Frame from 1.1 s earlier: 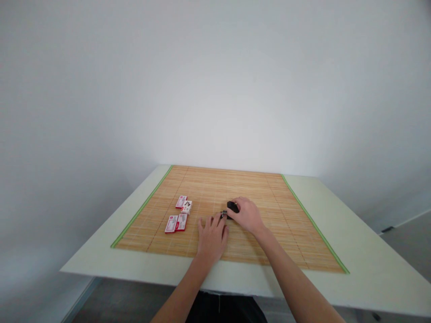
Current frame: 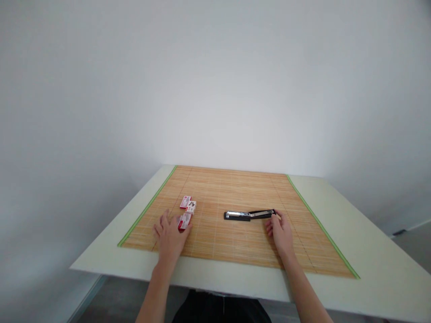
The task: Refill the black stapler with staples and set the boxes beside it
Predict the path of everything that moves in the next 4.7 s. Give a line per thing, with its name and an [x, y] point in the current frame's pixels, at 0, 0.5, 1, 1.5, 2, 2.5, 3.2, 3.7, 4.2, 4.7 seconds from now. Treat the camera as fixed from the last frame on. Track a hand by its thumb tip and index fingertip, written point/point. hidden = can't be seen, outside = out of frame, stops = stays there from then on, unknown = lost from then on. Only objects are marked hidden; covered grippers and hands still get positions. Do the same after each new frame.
black stapler: [250, 215] [250, 215] [250, 215] [250, 215] [250, 215] [250, 215] [250, 215] [250, 215] [256, 228] [256, 228]
red and white staple box: [185, 221] [233, 237] [240, 238] [241, 237] [236, 237] [242, 238] [246, 239] [243, 238] [241, 243] [241, 243]
left hand: [187, 224]/[182, 217] [232, 243]/[238, 234] [236, 245]/[235, 233] [230, 243]/[228, 232] [231, 243]/[229, 232] [231, 244]/[228, 233] [233, 245]/[231, 233] [229, 223]/[225, 216] [235, 233]/[233, 223] [235, 234]/[233, 225]
right hand: [273, 215]/[274, 211] [266, 233]/[267, 227] [252, 236]/[249, 250] [247, 243]/[244, 238] [237, 235]/[235, 235] [243, 232]/[241, 233] [255, 245]/[252, 238] [246, 237]/[243, 230] [241, 225]/[239, 224] [239, 227]/[237, 226]

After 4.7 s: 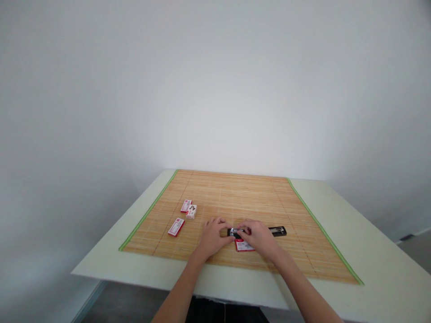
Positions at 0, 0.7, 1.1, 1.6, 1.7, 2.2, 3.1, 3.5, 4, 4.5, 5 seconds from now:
right hand: [239, 231]/[237, 230] [240, 233]/[240, 236] [239, 234]/[239, 238] [239, 234]/[238, 238] [239, 234]/[239, 239] [238, 234]/[237, 238] [237, 234]/[236, 238] [236, 236]/[235, 242] [236, 232]/[236, 234] stops

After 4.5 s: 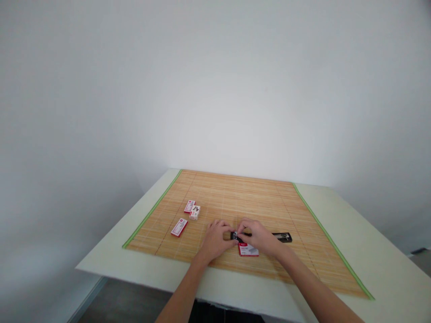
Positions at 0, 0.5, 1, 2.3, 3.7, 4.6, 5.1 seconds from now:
black stapler: [261, 237] [261, 237] [260, 238] [242, 233] [249, 239] stops
red and white staple box: [249, 250] [249, 250] [249, 250] [249, 250] [240, 244] stops
red and white staple box: [180, 227] [180, 227] [180, 227] [180, 227] [180, 227] [182, 227] [201, 234]
left hand: [239, 243]/[237, 233] [239, 243]/[237, 233] [239, 243]/[237, 232] [238, 240]/[236, 230] [245, 260]/[240, 238] [192, 232]/[193, 216] [205, 243]/[202, 227]
right hand: [239, 236]/[239, 236] [240, 236]/[239, 236] [247, 243]/[244, 239] [242, 237]/[239, 233] [252, 233]/[246, 226] [261, 231]/[254, 224] [257, 231]/[252, 225]

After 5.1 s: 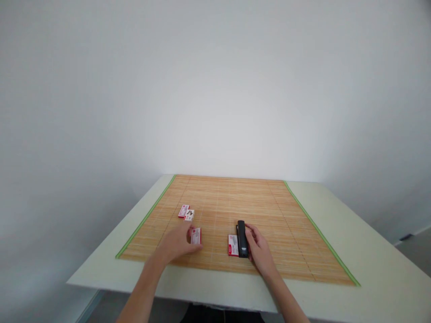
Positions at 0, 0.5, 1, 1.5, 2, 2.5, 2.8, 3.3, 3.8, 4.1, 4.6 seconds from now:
red and white staple box: [196, 236] [232, 242] [233, 243] [233, 243] [233, 243] hidden hidden hidden hidden hidden hidden
red and white staple box: [183, 211] [183, 211] [183, 211] [184, 209] [208, 217] [233, 241] stops
small white printed box: [189, 215] [189, 215] [189, 215] [189, 215] [189, 215] [189, 215] [189, 215] [207, 218] [233, 223] stops
left hand: [200, 245]/[196, 230] [238, 261]/[235, 236] [232, 246]/[228, 220] [180, 219]/[187, 204] [203, 228]/[206, 209] [232, 255]/[237, 232] [226, 238]/[224, 219] [208, 215]/[207, 212] [230, 218]/[231, 218] [228, 221]/[229, 217] [230, 233]/[230, 226]
right hand: [249, 230]/[245, 225] [247, 231]/[245, 225] [247, 231]/[245, 224] [249, 229]/[244, 225] [246, 231]/[243, 226] [246, 232]/[243, 227] [247, 231]/[244, 225] [246, 232]/[244, 226] [251, 232]/[249, 225] [240, 259]/[248, 233] [239, 259]/[245, 235]

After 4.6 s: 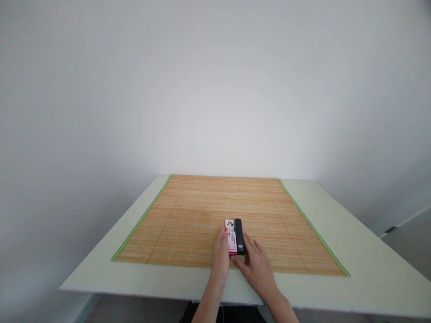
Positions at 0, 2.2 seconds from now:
black stapler: [240, 236] [289, 229]
red and white staple box: [232, 242] [283, 235]
small white printed box: [230, 225] [276, 220]
left hand: [227, 231]/[227, 224] [282, 246]/[277, 223]
right hand: [236, 256]/[242, 233] [289, 248]/[288, 230]

